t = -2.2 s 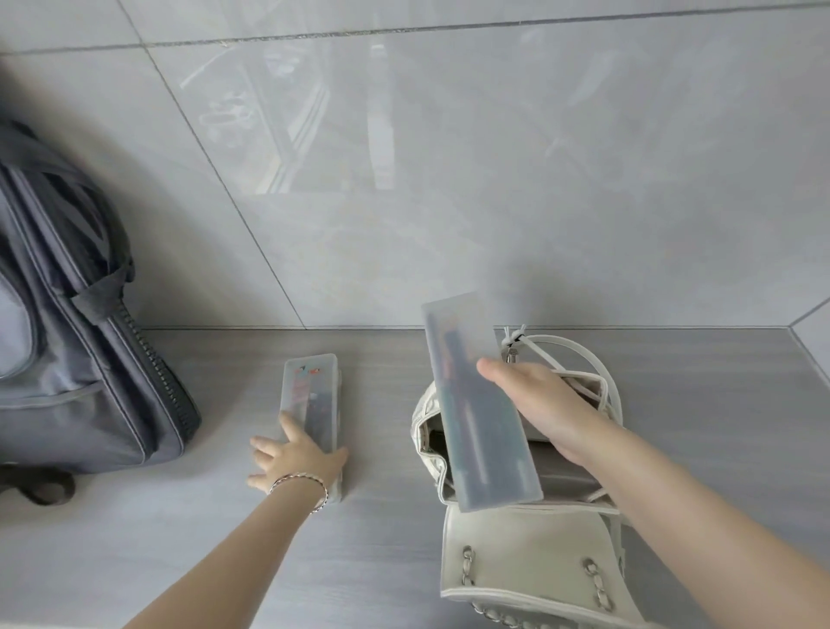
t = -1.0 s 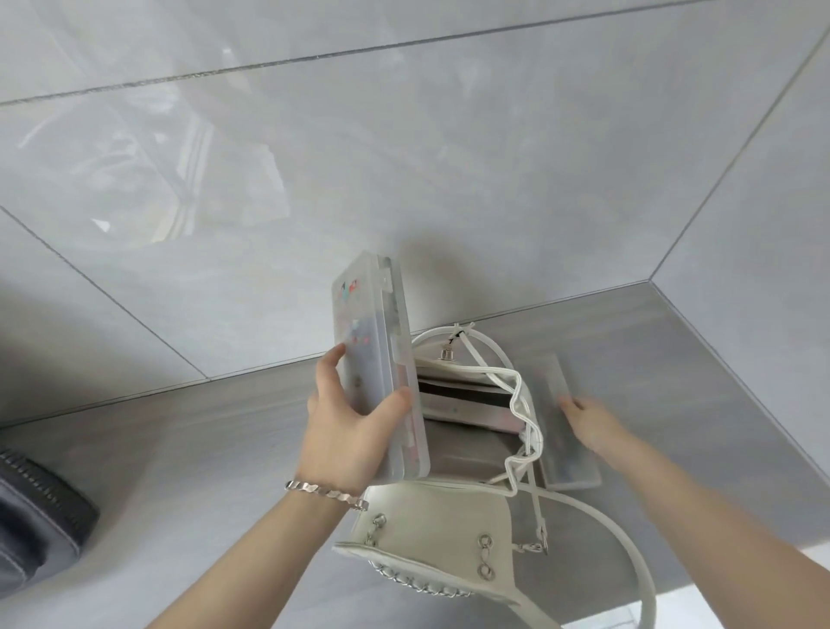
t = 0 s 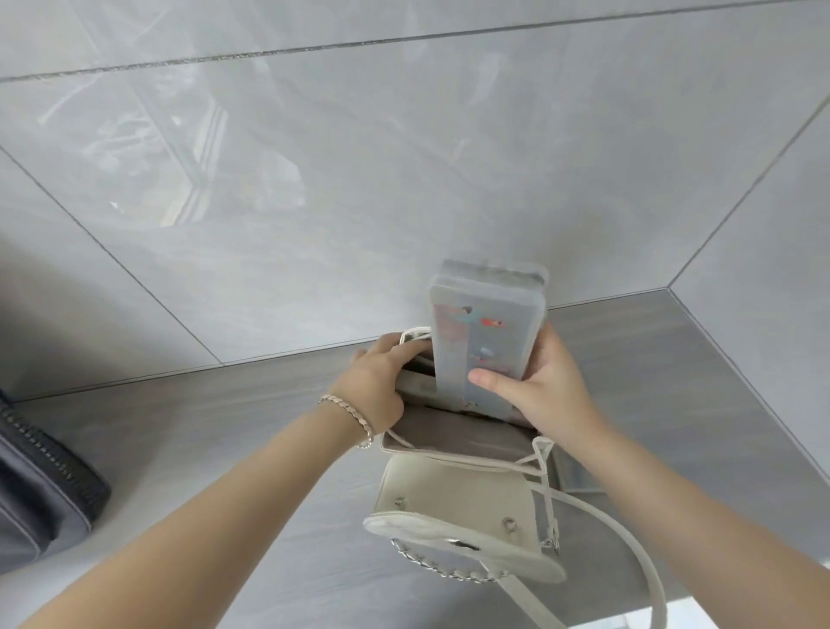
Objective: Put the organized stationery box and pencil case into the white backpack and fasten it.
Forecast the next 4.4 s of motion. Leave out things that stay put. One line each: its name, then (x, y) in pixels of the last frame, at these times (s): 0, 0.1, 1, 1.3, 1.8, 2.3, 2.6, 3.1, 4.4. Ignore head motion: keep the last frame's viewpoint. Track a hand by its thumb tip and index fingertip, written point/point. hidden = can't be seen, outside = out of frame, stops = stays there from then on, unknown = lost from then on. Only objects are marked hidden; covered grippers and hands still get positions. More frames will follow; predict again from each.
thick translucent stationery box with colorful contents: (486, 341) (500, 351) (427, 445) (412, 442) (451, 411) (471, 396) (426, 424) (436, 412) hidden
slim frosted pencil case: (580, 476) (580, 476) (580, 476) (580, 476) (580, 476) (580, 476) (580, 476) (580, 476) (421, 442)
white quilted backpack: (460, 454) (477, 457) (465, 493) (462, 492) (452, 488) (448, 479) (449, 492) (457, 468) (468, 489)
left hand: (379, 386)/(434, 336) (378, 395)/(430, 339) (351, 460)/(385, 387) (347, 465)/(383, 386) (345, 465)/(371, 387) (348, 469)/(372, 387) (346, 466)/(378, 392) (351, 441)/(383, 381) (348, 460)/(389, 392)
right hand: (467, 377)/(492, 325) (481, 389)/(499, 341) (472, 434)/(441, 404) (435, 440)/(416, 397) (355, 459)/(353, 406) (365, 431)/(387, 401) (475, 438)/(484, 397) (521, 333)/(525, 358) (442, 456)/(404, 396)

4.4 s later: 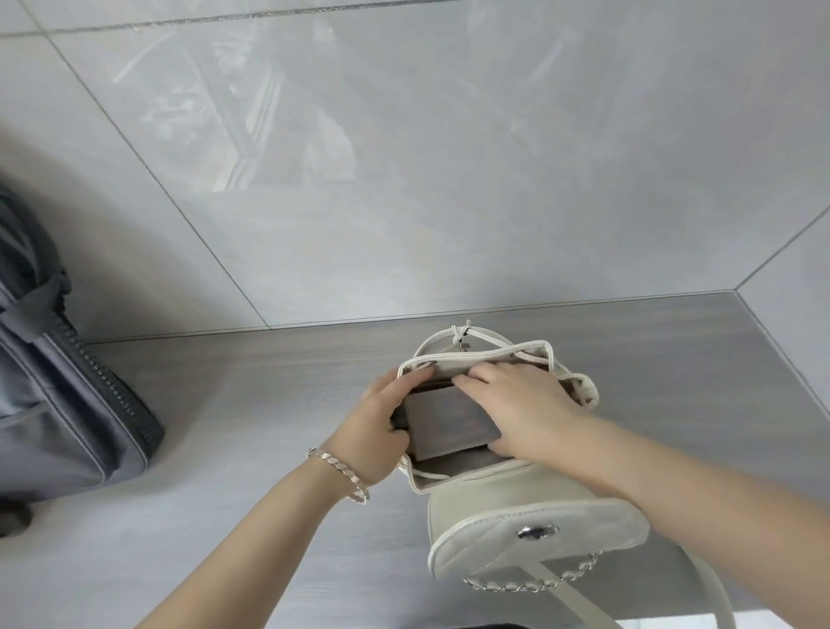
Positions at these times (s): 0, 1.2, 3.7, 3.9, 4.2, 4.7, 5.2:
slim frosted pencil case: (464, 418) (482, 431) hidden hidden hidden hidden hidden
white quilted backpack: (506, 469) (497, 487) hidden (485, 415) (494, 409) (483, 428) (474, 427)
left hand: (388, 427)/(433, 365) (378, 449)/(419, 420) unknown
right hand: (481, 435)/(447, 371) (447, 303)/(449, 312) unknown

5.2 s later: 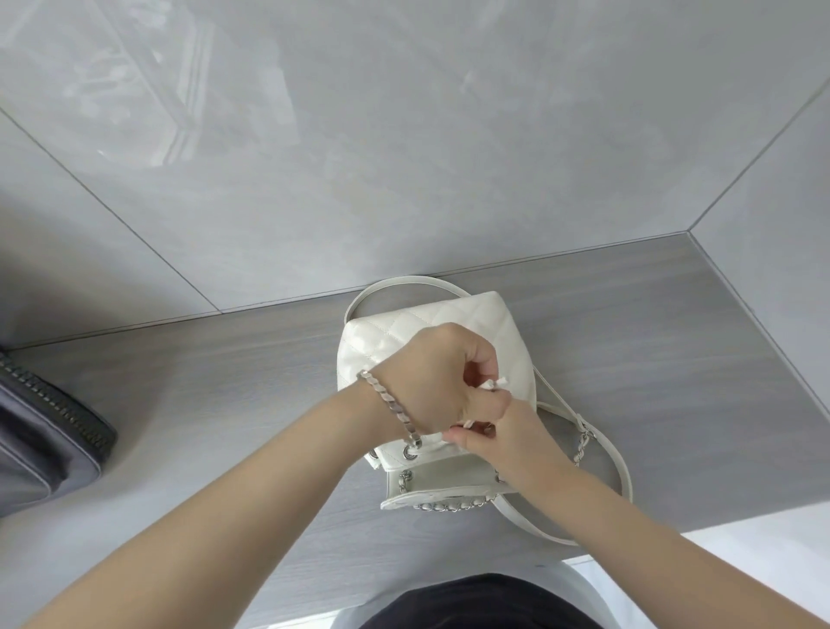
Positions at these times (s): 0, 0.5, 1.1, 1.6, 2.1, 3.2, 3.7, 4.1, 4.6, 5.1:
white quilted backpack: (438, 392) (441, 394) (435, 393) (433, 387) (439, 384) (442, 381) (442, 386) (438, 357) (427, 347) (576, 320)
left hand: (504, 394)/(489, 398) (386, 364)/(364, 360) (449, 402)/(449, 402) (448, 400)/(437, 411) (462, 401)/(445, 403) (454, 374)/(450, 385) (453, 377)/(448, 390) (440, 317)/(442, 331) (414, 294)/(413, 298) (582, 273)/(582, 305)
right hand: (443, 431)/(457, 442) (450, 429)/(462, 422) (458, 481)/(468, 471) (437, 396)/(466, 404) (456, 400)/(482, 411) (462, 399)/(463, 407) (450, 402)/(459, 423) (471, 511)/(510, 427) (496, 462)/(513, 462) (713, 345)/(687, 329)

